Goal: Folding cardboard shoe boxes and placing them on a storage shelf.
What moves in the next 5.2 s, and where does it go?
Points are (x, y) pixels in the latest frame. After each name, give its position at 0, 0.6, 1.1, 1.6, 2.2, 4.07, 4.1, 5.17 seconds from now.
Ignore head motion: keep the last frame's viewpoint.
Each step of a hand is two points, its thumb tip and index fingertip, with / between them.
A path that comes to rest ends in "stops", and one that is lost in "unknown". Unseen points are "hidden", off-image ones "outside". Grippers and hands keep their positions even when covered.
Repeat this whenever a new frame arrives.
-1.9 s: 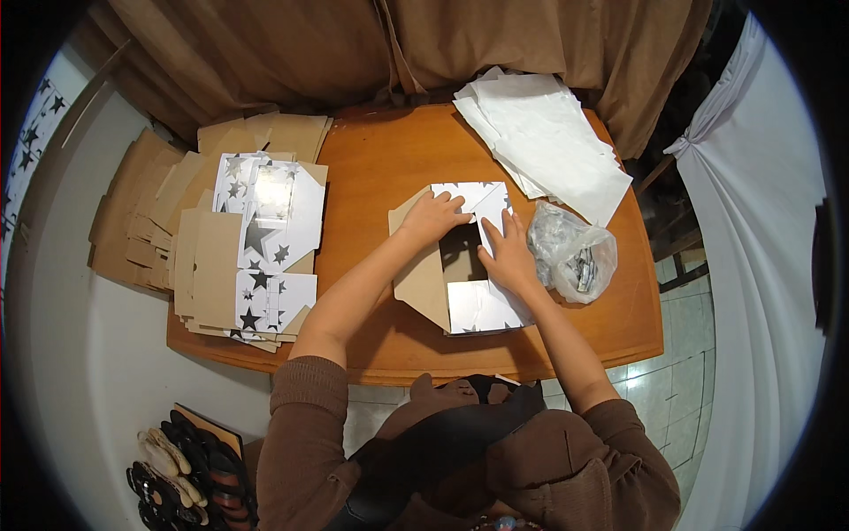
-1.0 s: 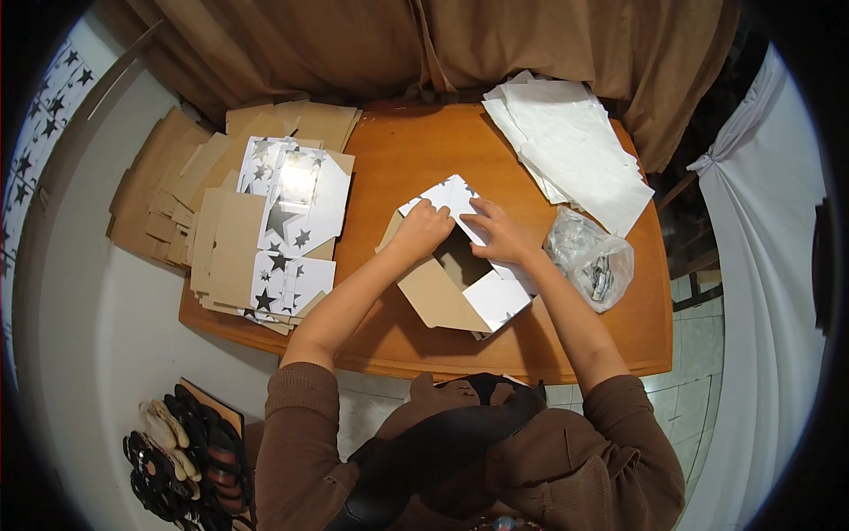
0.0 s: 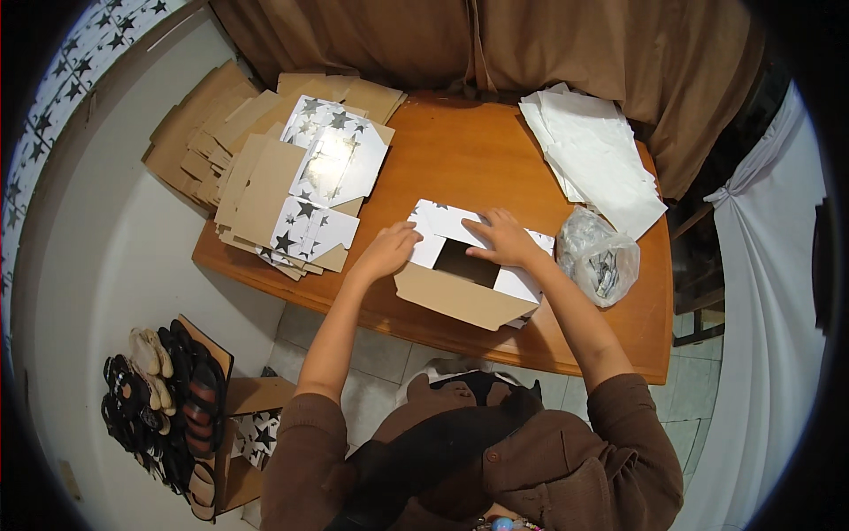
star-patterned cardboard shoe box: (472, 265) (474, 276) (474, 268) (475, 265) (477, 266) (489, 210) (487, 208) (460, 237)
left hand: (417, 240)/(419, 237) (401, 286)/(408, 271) (423, 265)/(412, 253) (445, 294)/(452, 264) (443, 279)/(442, 249) (460, 232)/(419, 204) (465, 233)/(422, 203) (406, 244)/(408, 238)
right hand: (475, 248)/(467, 223) (515, 331)/(508, 312) (523, 304)/(532, 276) (473, 290)/(491, 272) (491, 295)/(505, 280) (551, 210)/(556, 205) (549, 210)/(555, 208) (507, 235)/(503, 228)

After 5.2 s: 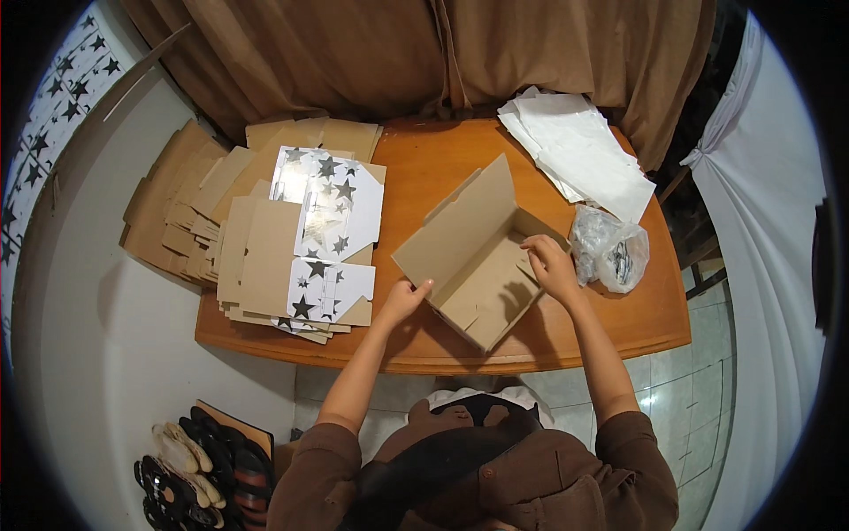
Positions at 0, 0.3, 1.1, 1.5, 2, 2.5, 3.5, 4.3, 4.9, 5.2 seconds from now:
left hand: (430, 283)/(427, 277) (423, 247)/(416, 240) (466, 295)/(464, 290) (457, 314)/(453, 302) (453, 314)/(450, 302) (460, 333)/(454, 301) (443, 312)/(425, 322) (444, 277)/(426, 281) (565, 300)/(556, 297) (560, 306)/(553, 305)
right hand: (531, 253)/(526, 247) (526, 279)/(523, 275) (534, 286)/(532, 286) (527, 301)/(522, 291) (524, 301)/(520, 291) (523, 306)/(514, 289) (424, 272)/(425, 271) (507, 255)/(493, 246) (563, 264)/(549, 252) (556, 260)/(546, 252)

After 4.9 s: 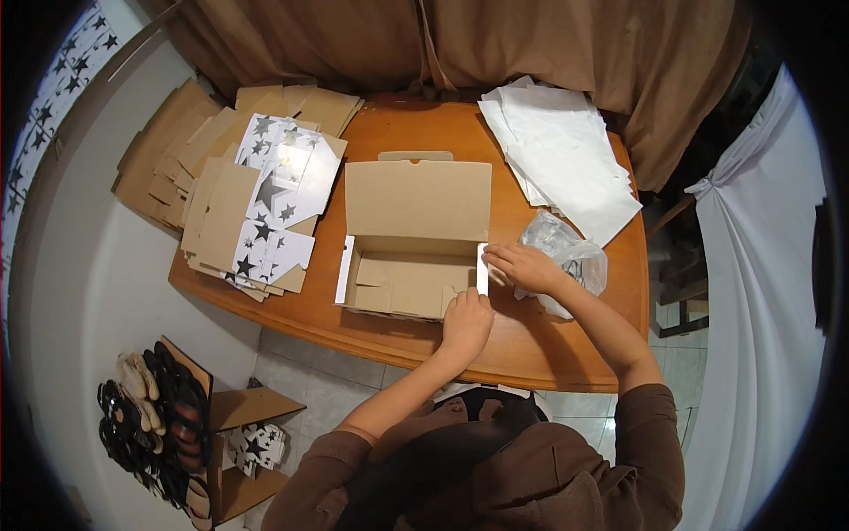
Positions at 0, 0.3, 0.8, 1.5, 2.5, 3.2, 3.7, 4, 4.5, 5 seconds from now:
star-patterned cardboard shoe box: (415, 248) (417, 248) (414, 252) (434, 238) stops
left hand: (492, 311)/(481, 306) (487, 316)/(479, 313) (489, 317)/(481, 319) (505, 310)/(489, 302) (366, 300)/(375, 285) (382, 301)/(386, 291) (401, 301)/(402, 288) (404, 295)/(402, 280) (405, 298)/(407, 270) (406, 301)/(408, 272)
right hand: (502, 271)/(486, 256) (495, 266)/(485, 255) (492, 261)/(487, 259) (512, 258)/(498, 252) (500, 321)/(490, 302) (469, 323)/(461, 300) (440, 336)/(434, 323) (433, 305)/(425, 293) (430, 307)/(433, 299) (416, 302)/(425, 296)

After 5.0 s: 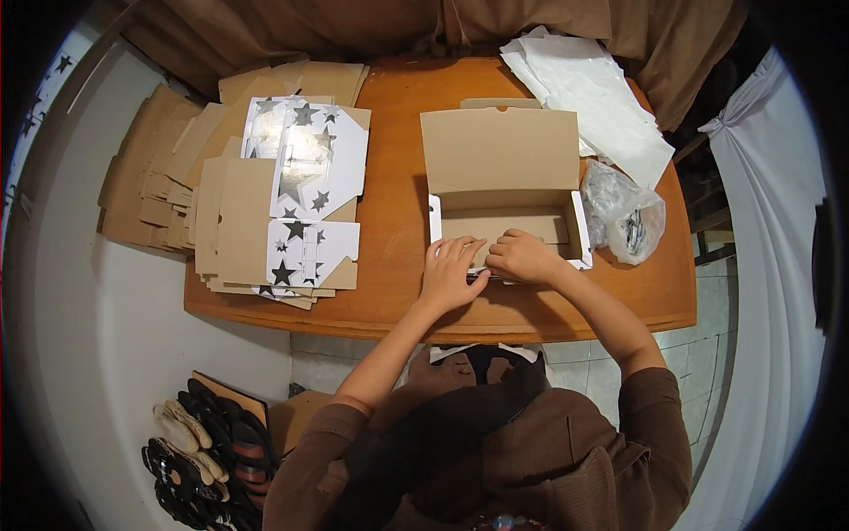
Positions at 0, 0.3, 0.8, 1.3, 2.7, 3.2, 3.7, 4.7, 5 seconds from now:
white tissue paper sheet: (597, 106) (597, 106) (597, 106) (597, 106) (597, 106) (597, 106) (600, 111) (596, 88) (530, 121)
left hand: (486, 273)/(483, 242) (482, 273)/(476, 234) (481, 273)/(464, 226) (481, 273)/(466, 227) (507, 273)/(486, 269) (525, 249)/(520, 234) (625, 187)/(620, 174) (577, 120)/(572, 124) (514, 122)/(542, 119)
right hand: (492, 273)/(500, 265) (486, 274)/(480, 266) (462, 264)/(457, 271) (457, 260)/(455, 261) (520, 251)/(526, 267) (553, 236)/(543, 234) (650, 179)/(652, 165) (650, 153)/(646, 143) (623, 225)/(612, 223)

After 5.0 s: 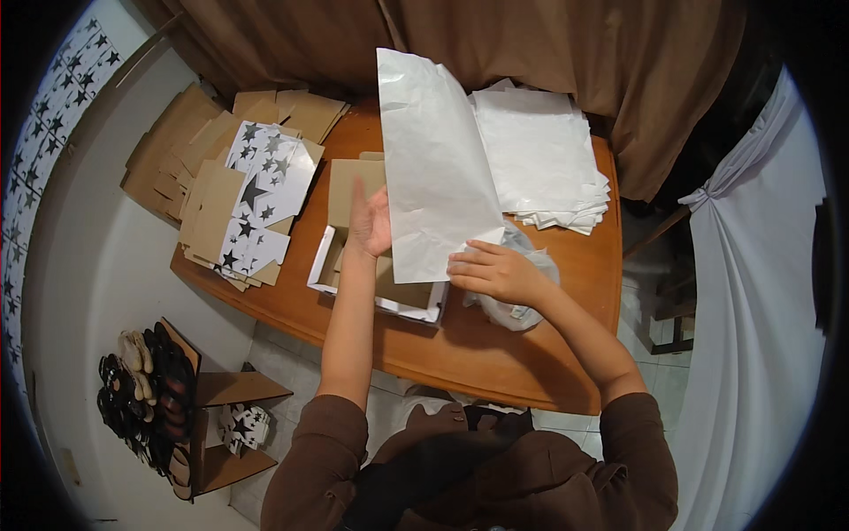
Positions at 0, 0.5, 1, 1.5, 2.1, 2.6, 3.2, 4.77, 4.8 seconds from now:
white tissue paper sheet: (432, 173) (356, 226) (369, 254) (372, 258) (395, 260) (379, 261) (394, 262) stops
left hand: (364, 174)/(415, 172) (339, 268)/(341, 264) (371, 299)/(372, 299) (357, 290)/(363, 284) (324, 278)/(318, 273) (367, 272)/(367, 240) (392, 276)/(395, 239) (379, 265)/(381, 255) (379, 264)/(382, 258)
right hand: (473, 281)/(457, 277) (437, 277)/(422, 269) (441, 253)/(471, 243) (415, 268)/(419, 262) (476, 290)/(485, 294) (401, 277)/(399, 241) (404, 289)/(400, 248) (436, 278)/(438, 263) (434, 277)/(434, 267)

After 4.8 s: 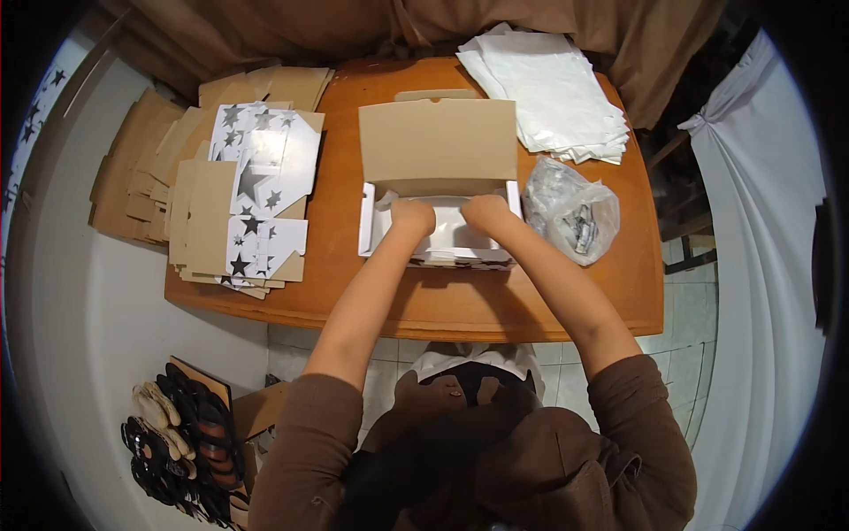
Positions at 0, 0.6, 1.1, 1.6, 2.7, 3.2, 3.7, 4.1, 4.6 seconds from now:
small silica gel packet: hidden hidden hidden (557, 223) hidden hidden hidden hidden (411, 219)
left hand: (422, 227)/(421, 220) (572, 251)/(574, 243) (570, 253)/(567, 246) (552, 228)/(543, 223) (417, 215)/(416, 210) (405, 214)/(402, 217) (437, 229)/(438, 225) (418, 227)/(415, 223) (406, 236)/(411, 232)
right hand: (484, 230)/(479, 220) (584, 239)/(581, 239) (578, 235)/(574, 235) (561, 227)/(560, 219) (466, 208)/(466, 206) (474, 201)/(476, 203) (478, 232)/(474, 225) (490, 238)/(499, 211) (460, 248)/(449, 242)

